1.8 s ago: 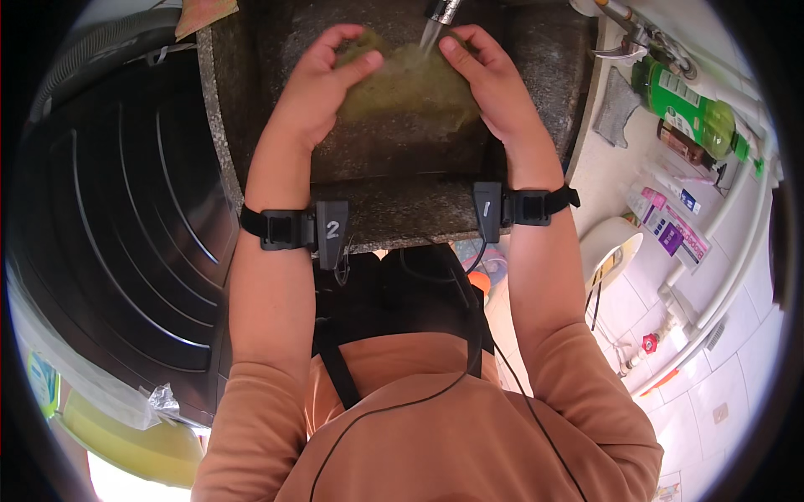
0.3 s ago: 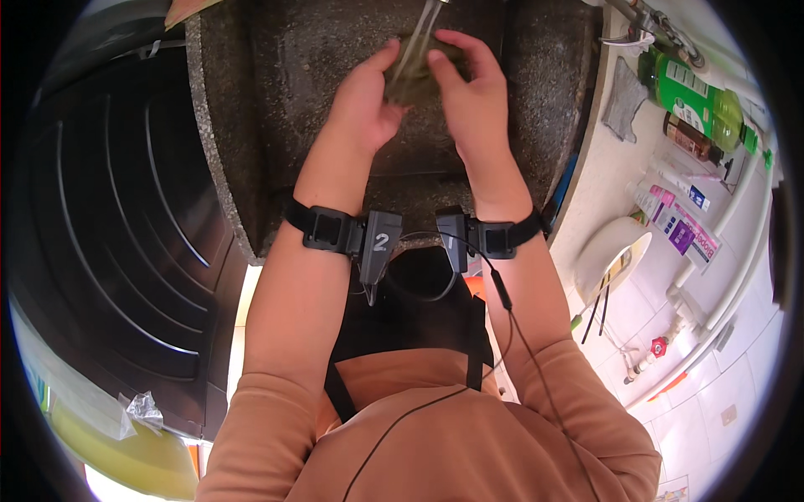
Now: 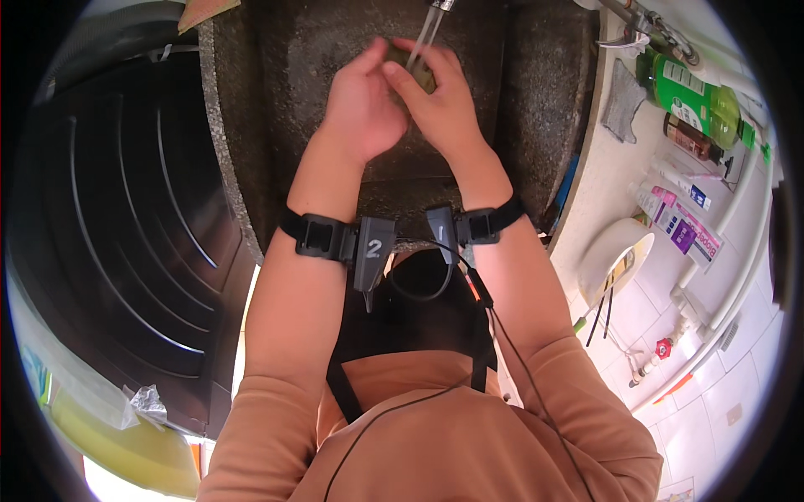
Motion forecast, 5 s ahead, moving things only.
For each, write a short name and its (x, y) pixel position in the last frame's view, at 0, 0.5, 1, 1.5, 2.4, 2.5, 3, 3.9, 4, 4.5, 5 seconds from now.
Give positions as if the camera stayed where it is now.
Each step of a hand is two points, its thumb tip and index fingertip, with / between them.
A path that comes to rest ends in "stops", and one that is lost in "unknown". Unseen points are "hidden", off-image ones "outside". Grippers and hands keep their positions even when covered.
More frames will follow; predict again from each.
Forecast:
olive green cloth: (410, 65) (403, 77) (402, 106) (407, 67) (421, 70) (419, 61) (403, 69) (406, 74) (406, 82) (431, 80) (395, 97)
left hand: (384, 49)/(408, 49) (372, 53)/(420, 57) (387, 69)/(418, 70) (410, 65)/(404, 43) (388, 54)/(396, 44) (372, 42)/(381, 34) (392, 48)/(399, 33) (388, 48)/(391, 44) (393, 58)/(383, 48) (425, 58)/(394, 56) (363, 101)/(369, 66)
right hand: (391, 71)/(402, 44) (387, 78)/(392, 67) (403, 55)/(399, 81) (430, 57)/(417, 46) (453, 43)/(462, 45) (463, 40)/(475, 40) (428, 60)/(453, 36) (433, 43)/(431, 29) (425, 43)/(427, 24) (434, 44)/(428, 40) (446, 37)/(443, 28)

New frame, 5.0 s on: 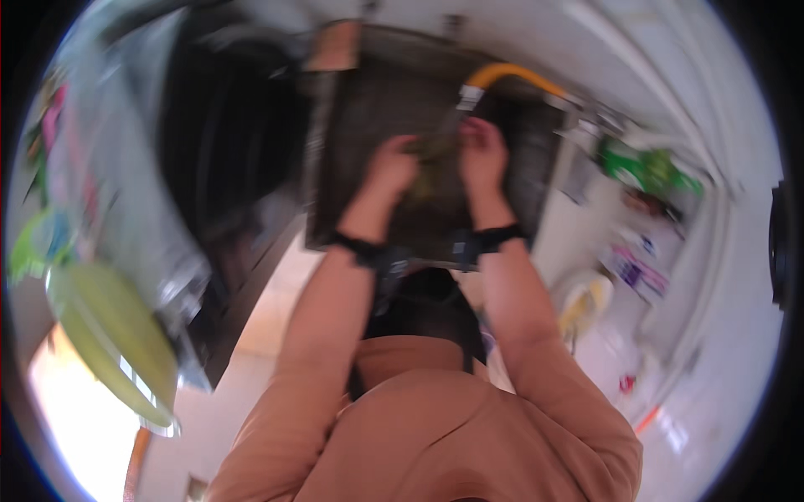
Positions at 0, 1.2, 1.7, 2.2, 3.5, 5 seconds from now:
olive green cloth: (431, 161) (421, 209) (463, 175) hidden (121, 412) (152, 329)
left hand: (410, 157)/(418, 136) (407, 216)/(390, 184) (304, 280)/(310, 255) (264, 319)/(274, 300) (129, 407)/(113, 385) (143, 340)/(140, 328)
right hand: (471, 127)/(470, 121) (430, 179)/(429, 164) (491, 152)/(472, 148) (474, 141)/(461, 144) (136, 415)/(102, 408) (140, 305)/(127, 289)

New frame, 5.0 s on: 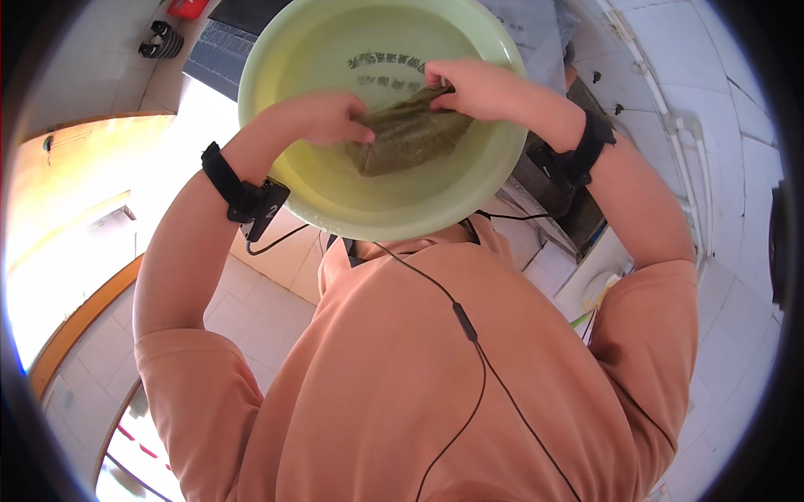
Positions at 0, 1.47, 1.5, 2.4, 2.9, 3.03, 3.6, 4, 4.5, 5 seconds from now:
olive green cloth: (408, 132) (395, 131) (395, 134) (395, 126) (394, 138) (393, 139) (385, 126) (387, 127) (381, 134) (399, 146)
left hand: (366, 136)/(351, 127) (382, 131)/(390, 116) (388, 128)/(393, 115) (369, 113)/(384, 80) (361, 156)/(376, 113) (353, 158)/(369, 121) (345, 104)/(369, 84) (345, 148)/(371, 106) (332, 135)/(350, 105) (367, 148)/(359, 140)
right hand: (438, 103)/(432, 83) (404, 141)/(393, 113) (403, 142)/(395, 117) (429, 121)/(412, 95) (443, 147)/(416, 122) (447, 147)/(417, 120) (428, 105)/(393, 91) (447, 145)/(424, 146) (426, 136)/(409, 112) (427, 143)/(422, 125)

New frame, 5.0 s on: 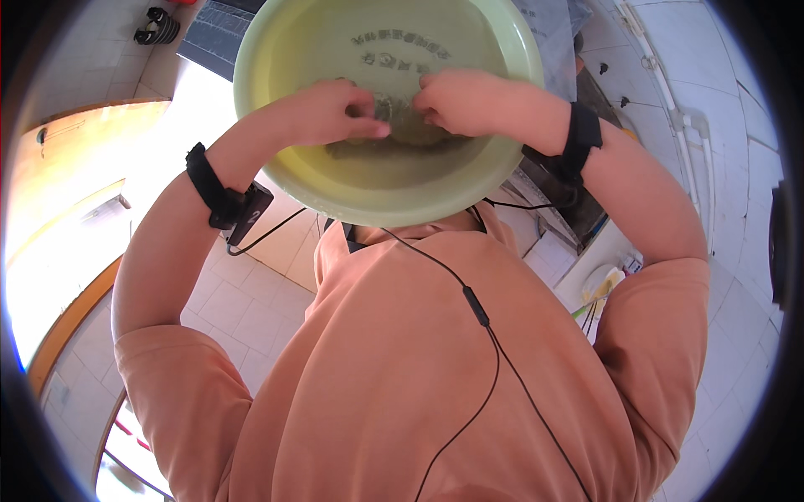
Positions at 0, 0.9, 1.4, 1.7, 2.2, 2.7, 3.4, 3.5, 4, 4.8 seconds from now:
olive green cloth: (402, 129) (395, 95) (393, 101) (393, 82) (400, 97) (402, 110) (387, 120) (385, 124) (391, 83) (393, 103)
left hand: (369, 131)/(359, 123) (330, 99)/(347, 84) (351, 113)/(381, 83) (351, 140)/(385, 94) (337, 119)/(341, 109) (341, 145)/(380, 96) (326, 119)/(337, 103) (326, 115)/(339, 100) (350, 74)/(341, 70) (339, 114)/(371, 76)
right hand: (432, 127)/(426, 108) (464, 100)/(455, 84) (426, 108)/(398, 83) (449, 125)/(405, 88) (453, 131)/(453, 110) (467, 132)/(428, 85) (464, 109)/(439, 92) (461, 121)/(444, 104) (430, 62)/(440, 54) (436, 101)/(402, 63)

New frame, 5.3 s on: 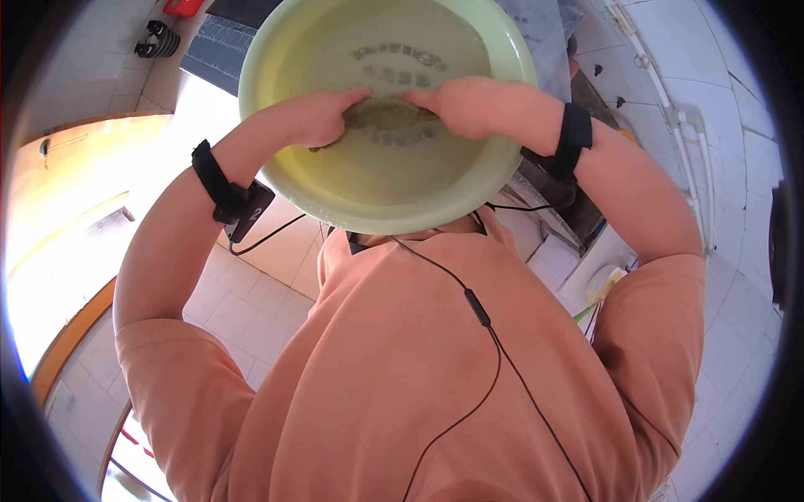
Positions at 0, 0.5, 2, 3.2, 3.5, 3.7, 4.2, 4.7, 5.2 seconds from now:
olive green cloth: (387, 114) (384, 119) (373, 97) (376, 108) (368, 114) (377, 116) (406, 115) (397, 101) (396, 99)
left hand: (335, 121)/(361, 102) (375, 111)/(383, 104) (391, 63)/(387, 71) (384, 122)/(388, 83) (377, 120)/(375, 93) (377, 113)/(380, 82) (341, 99)/(362, 84) (345, 83)/(370, 62) (330, 65)/(342, 55)
right hand: (455, 113)/(414, 98) (405, 115)/(413, 104) (412, 102)/(408, 72) (432, 97)/(427, 81) (429, 105)/(427, 89) (426, 121)/(421, 96) (430, 126)/(434, 104) (441, 89)/(432, 53) (443, 72)/(436, 57)

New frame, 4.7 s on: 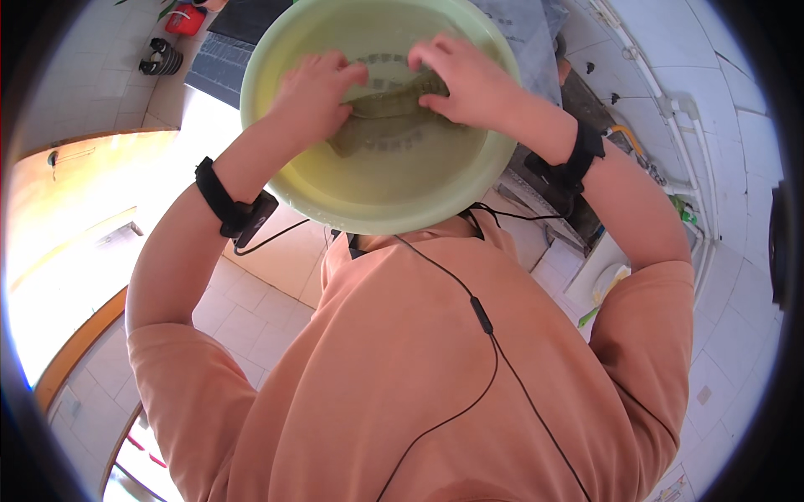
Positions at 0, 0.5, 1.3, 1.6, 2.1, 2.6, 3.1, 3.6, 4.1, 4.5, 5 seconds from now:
olive green cloth: (387, 109) (386, 107) (378, 122) (384, 97) (371, 55) (386, 104) (386, 118) (388, 117) (386, 122) (392, 130) (386, 126)
left hand: (338, 94)/(359, 74) (322, 78)/(334, 68) (313, 106)/(320, 100) (321, 69)/(318, 59) (289, 70)/(298, 54) (348, 128)/(368, 70) (330, 167)/(371, 90) (326, 133)/(354, 97) (342, 111)/(333, 99) (344, 143)/(347, 126) (339, 91)/(330, 91)
right hand: (429, 95)/(417, 61) (429, 79)/(422, 64) (435, 107)/(422, 100) (439, 59)/(426, 46) (477, 63)/(449, 50) (434, 112)/(409, 71) (450, 144)/(408, 76) (449, 123)/(424, 85) (431, 113)/(433, 99) (432, 132)/(423, 116) (429, 106)/(424, 93)

